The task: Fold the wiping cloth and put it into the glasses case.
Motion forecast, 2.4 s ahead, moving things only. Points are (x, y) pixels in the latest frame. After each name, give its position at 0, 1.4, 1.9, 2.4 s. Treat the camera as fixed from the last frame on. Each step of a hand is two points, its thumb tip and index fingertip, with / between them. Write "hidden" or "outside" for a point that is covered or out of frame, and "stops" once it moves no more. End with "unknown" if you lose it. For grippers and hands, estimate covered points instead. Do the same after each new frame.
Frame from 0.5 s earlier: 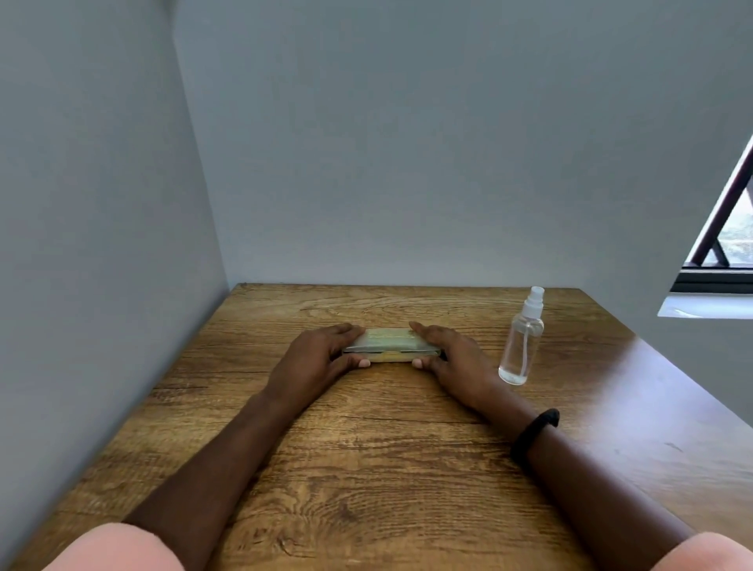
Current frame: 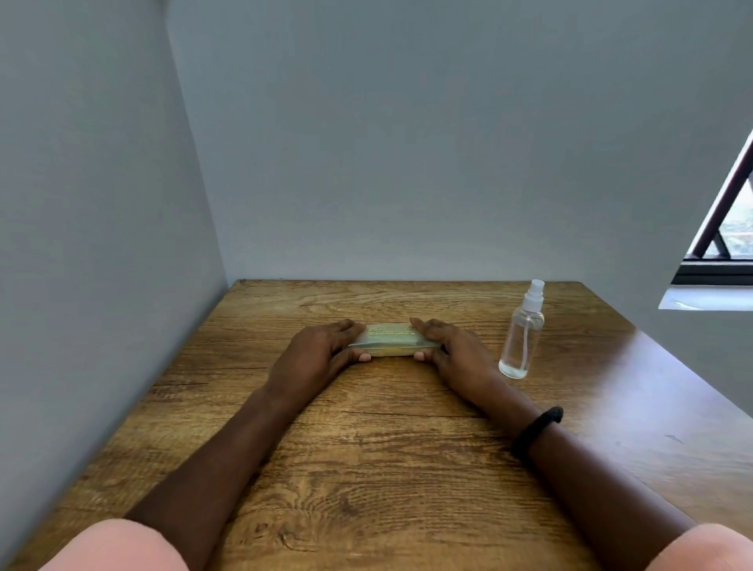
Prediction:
clear spray bottle: (522, 334) (476, 318) (456, 315) (456, 315)
right hand: (417, 349)/(413, 311) (466, 327)/(475, 301) (447, 326)/(453, 299) (444, 326)/(466, 293)

